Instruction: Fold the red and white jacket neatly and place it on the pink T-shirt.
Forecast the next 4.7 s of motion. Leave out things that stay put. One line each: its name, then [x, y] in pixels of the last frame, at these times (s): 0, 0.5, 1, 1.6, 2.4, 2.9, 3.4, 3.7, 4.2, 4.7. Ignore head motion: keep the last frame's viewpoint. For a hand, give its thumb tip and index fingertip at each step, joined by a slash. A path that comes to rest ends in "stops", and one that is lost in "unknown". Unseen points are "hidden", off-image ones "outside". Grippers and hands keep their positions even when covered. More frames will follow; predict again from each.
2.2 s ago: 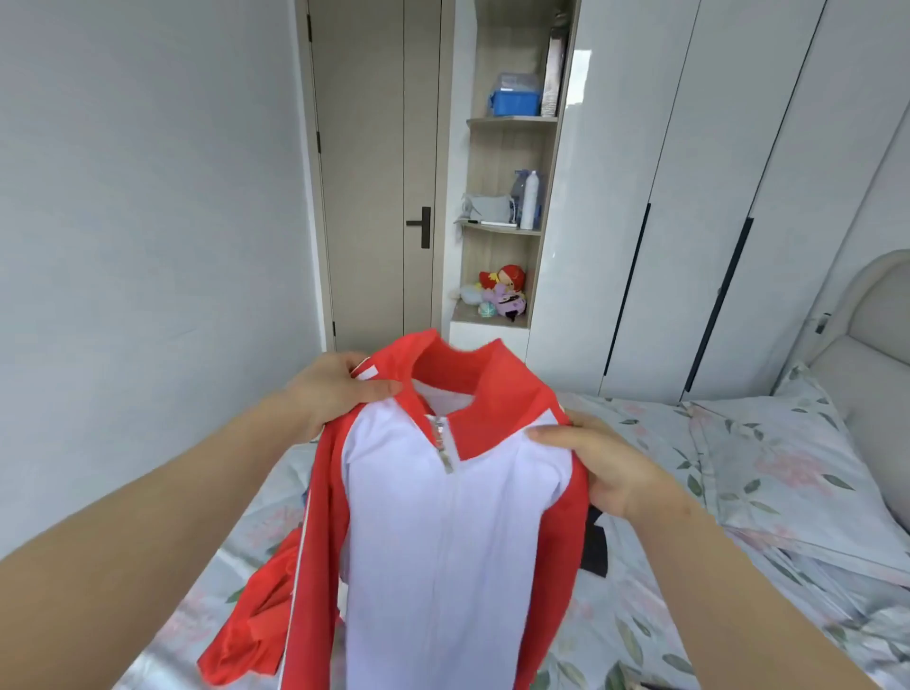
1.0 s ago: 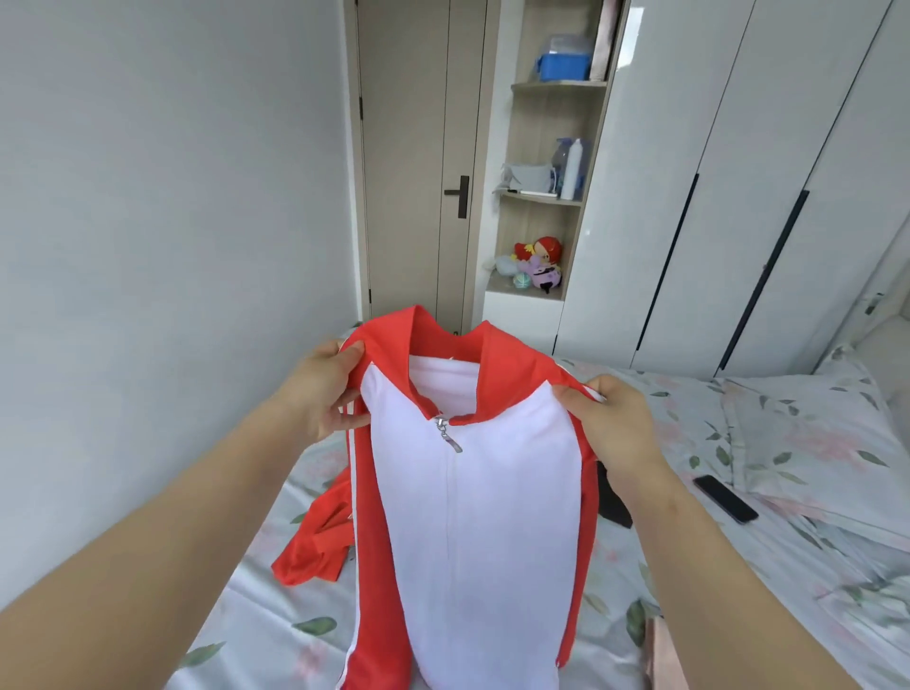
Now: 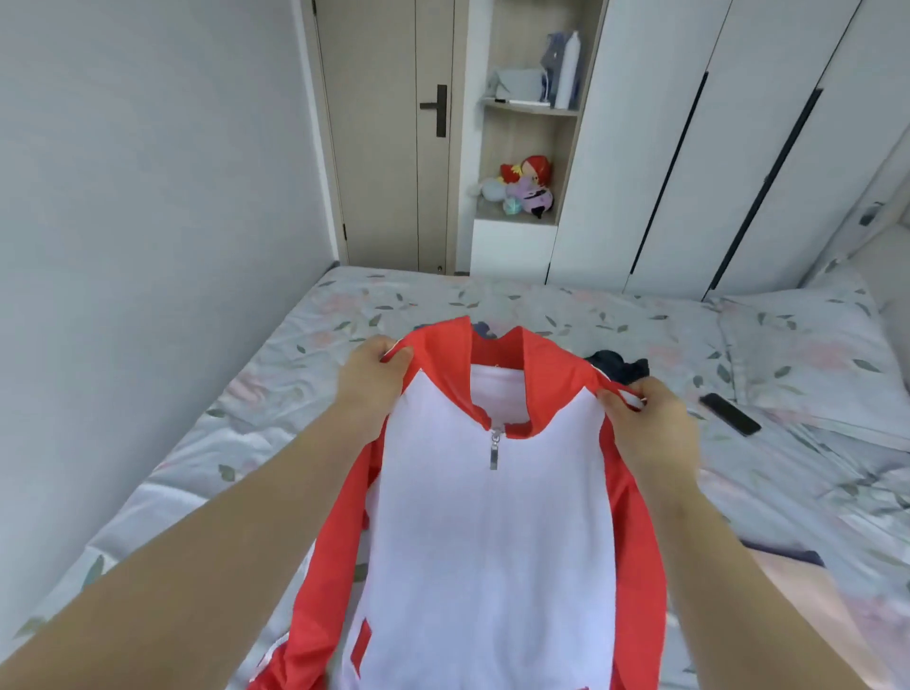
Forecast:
red and white jacket: [491, 541] [496, 483] [490, 480] [491, 467] [480, 479] [479, 490] [479, 505] [467, 499] [442, 479] [460, 490]
left hand: [405, 345]/[405, 362] [450, 378]/[450, 387] [477, 398]/[467, 381] [458, 381]/[449, 373] [436, 414]/[424, 415] [416, 453]/[407, 435] [369, 553]/[344, 514] [323, 539]/[319, 543] [321, 458]/[331, 456] [410, 438]/[411, 419]
right hand: [604, 381]/[619, 406] [562, 400]/[566, 407] [517, 415]/[522, 392] [525, 387]/[529, 383] [469, 420]/[480, 402] [471, 441]/[479, 427] [451, 514]/[458, 483] [422, 542]/[433, 514] [318, 524]/[344, 479] [453, 445]/[452, 447]

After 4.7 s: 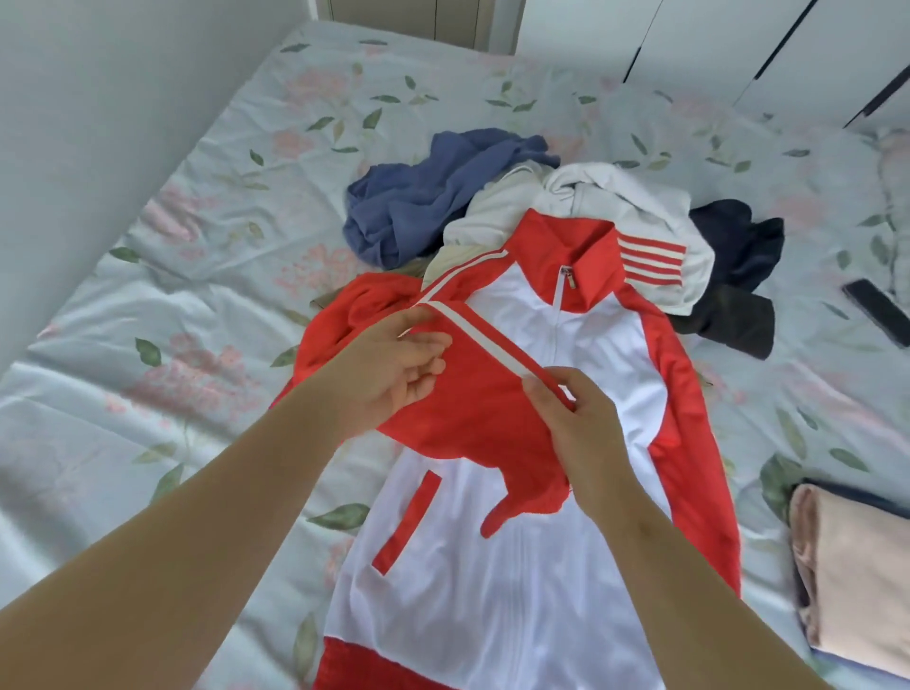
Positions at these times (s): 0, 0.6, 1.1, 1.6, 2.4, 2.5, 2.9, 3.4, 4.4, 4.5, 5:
red and white jacket: [533, 462] [542, 435] [549, 422] [553, 415] [531, 435] [537, 429] [562, 406] [565, 408] [572, 402] [589, 407] [594, 409]
left hand: [440, 353]/[442, 315] [463, 342]/[462, 328] [511, 309]/[491, 292] [451, 271]/[448, 243] [656, 418]/[678, 385] [674, 423]/[701, 380] [652, 368]/[658, 375] [663, 436]/[673, 397] [660, 441]/[672, 393] [656, 447]/[677, 396] [708, 427]/[699, 407]
right hand: [524, 375]/[522, 381] [644, 387]/[668, 371] [710, 406]/[702, 402] [699, 393]/[701, 409] [703, 493]/[713, 500] [724, 483]/[732, 499] [780, 475]/[806, 471] [819, 501]/[816, 495] outside outside outside

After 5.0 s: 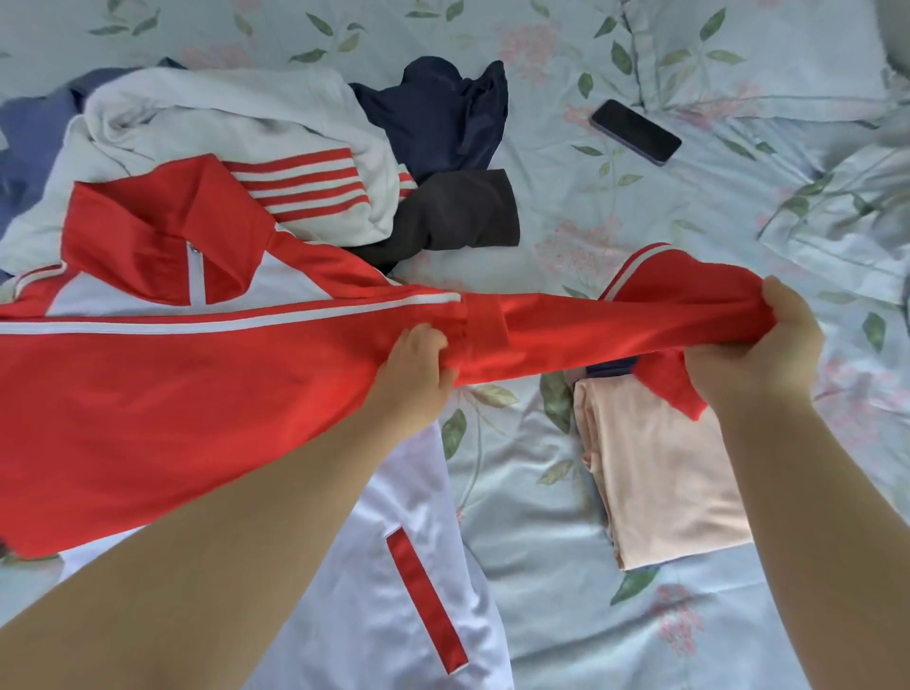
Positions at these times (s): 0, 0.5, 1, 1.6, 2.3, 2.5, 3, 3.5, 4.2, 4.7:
red and white jacket: [249, 441] [219, 474] [202, 499] [231, 479] [222, 474] [233, 486] [204, 494] [237, 502] [217, 528] [237, 516]
left hand: [451, 369]/[440, 346] [185, 306]/[255, 298] [53, 387]/[16, 362] [164, 387]/[149, 344] [68, 397]/[33, 370] [62, 410]/outside [61, 500]/[46, 463] outside outside outside
right hand: [744, 270]/[744, 266] [351, 344]/[373, 346] [320, 425]/[324, 417] [415, 344]/[410, 303] [384, 263]/[430, 242] [388, 359]/[432, 351] [374, 486]/[377, 459] outside outside outside

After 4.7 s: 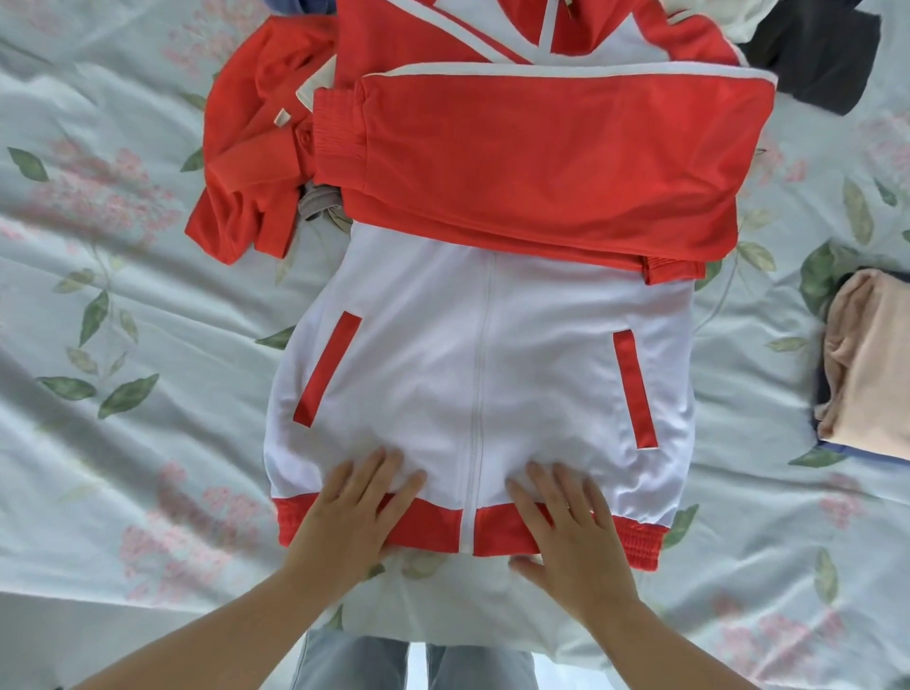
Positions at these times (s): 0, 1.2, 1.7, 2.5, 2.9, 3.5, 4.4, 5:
red and white jacket: [491, 263] [538, 332] [536, 431] [546, 268] [514, 270] [500, 377] [503, 384] [509, 393]
left hand: [383, 580]/[408, 476] [421, 627]/[407, 537] [370, 685]/[376, 615] [437, 176]/[481, 96] [411, 411]/[460, 349] [377, 447]/[428, 445] [368, 467]/[388, 440] [284, 461]/[276, 448]
right hand: [514, 568]/[513, 482] [604, 576]/[643, 566] outside [712, 197]/[687, 134] [582, 474]/[559, 397] [584, 516]/[550, 490] [719, 514]/[731, 526] [723, 543]/[748, 541]

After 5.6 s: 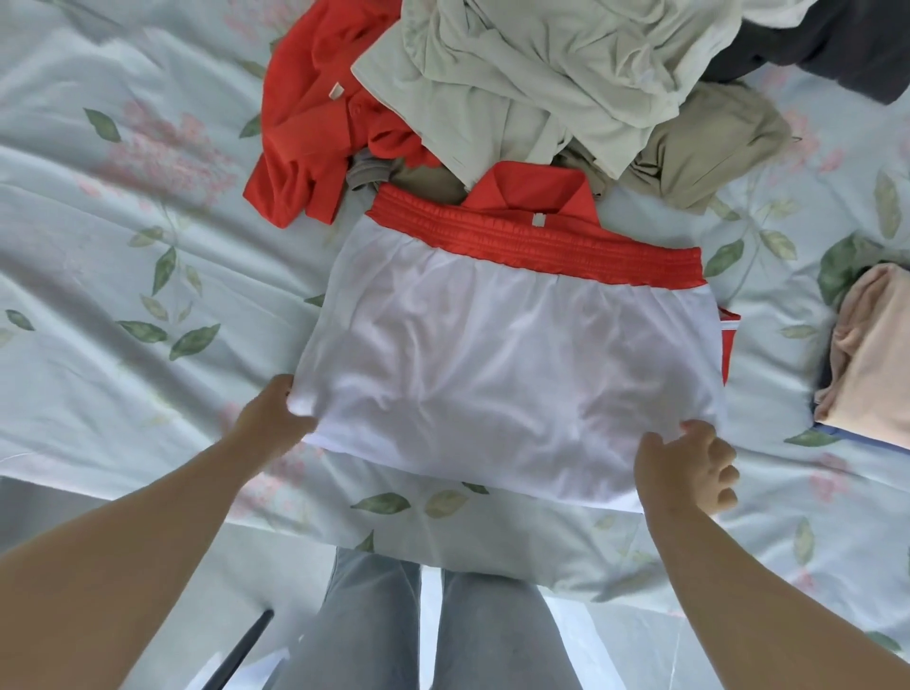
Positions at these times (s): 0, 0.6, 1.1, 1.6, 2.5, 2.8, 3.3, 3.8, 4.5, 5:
red and white jacket: [519, 356] [518, 359] [534, 308] [521, 318] [528, 323] [522, 344] [541, 381] [551, 390] [656, 254] [502, 427]
left hand: [307, 420]/[300, 388] [470, 251]/[460, 198] [461, 165]/[468, 131] [534, 356]/[545, 301] [534, 243]/[556, 152] [534, 263]/[535, 214] [533, 288]/[519, 264] [541, 321]/[546, 298] [454, 319]/[396, 287] [406, 454]/[379, 421]
right hand: [657, 440]/[686, 424] [597, 271]/[617, 237] [658, 210]/[687, 166] [673, 372]/[734, 364] [571, 426]/[573, 444] [516, 427]/[518, 437] [571, 455]/[569, 447] [614, 484]/[602, 465] [902, 353]/[890, 346] [610, 479]/[619, 475]

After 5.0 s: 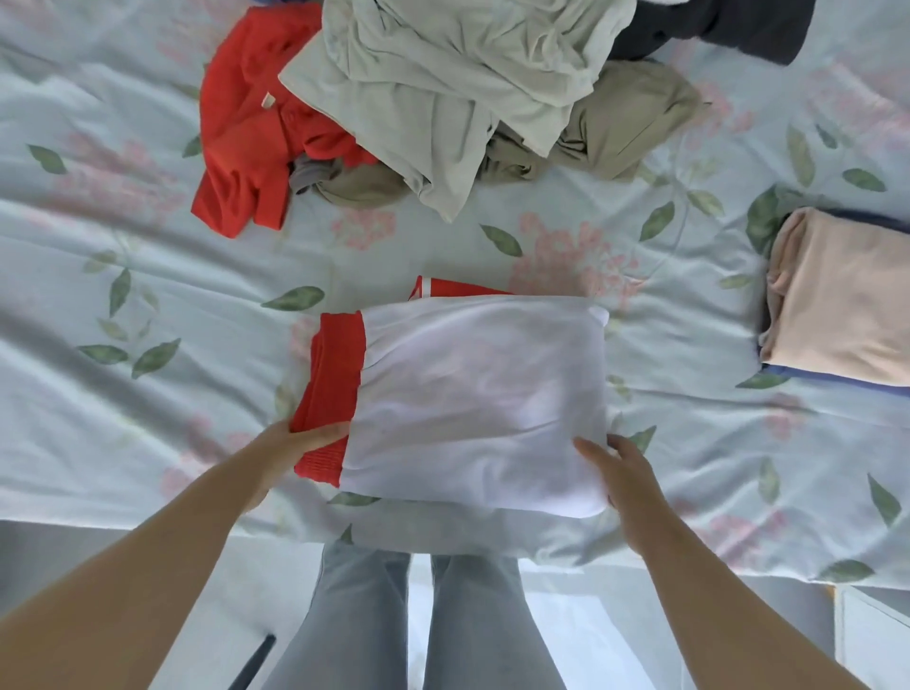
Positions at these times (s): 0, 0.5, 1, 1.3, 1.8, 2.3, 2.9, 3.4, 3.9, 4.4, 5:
red and white jacket: [462, 401] [467, 400] [491, 392] [619, 382] [848, 471] [855, 478] stops
folded pink T-shirt and navy garment stack: [842, 299] [842, 299] [842, 299] [842, 299] [842, 299] [836, 293] [860, 270] outside outside [780, 478] [797, 469]
left hand: [368, 435]/[344, 412] [382, 380]/[311, 372] [400, 374]/[378, 363] [508, 337]/[493, 322] [746, 428]/[720, 418] [827, 321]/[747, 290] outside/[874, 250] outside outside [794, 459]/[731, 415] [849, 456]/[758, 438]
right hand: [572, 439]/[582, 436] [553, 400]/[589, 408] [594, 398]/[598, 399] [740, 407]/[746, 412] outside outside outside outside outside outside outside

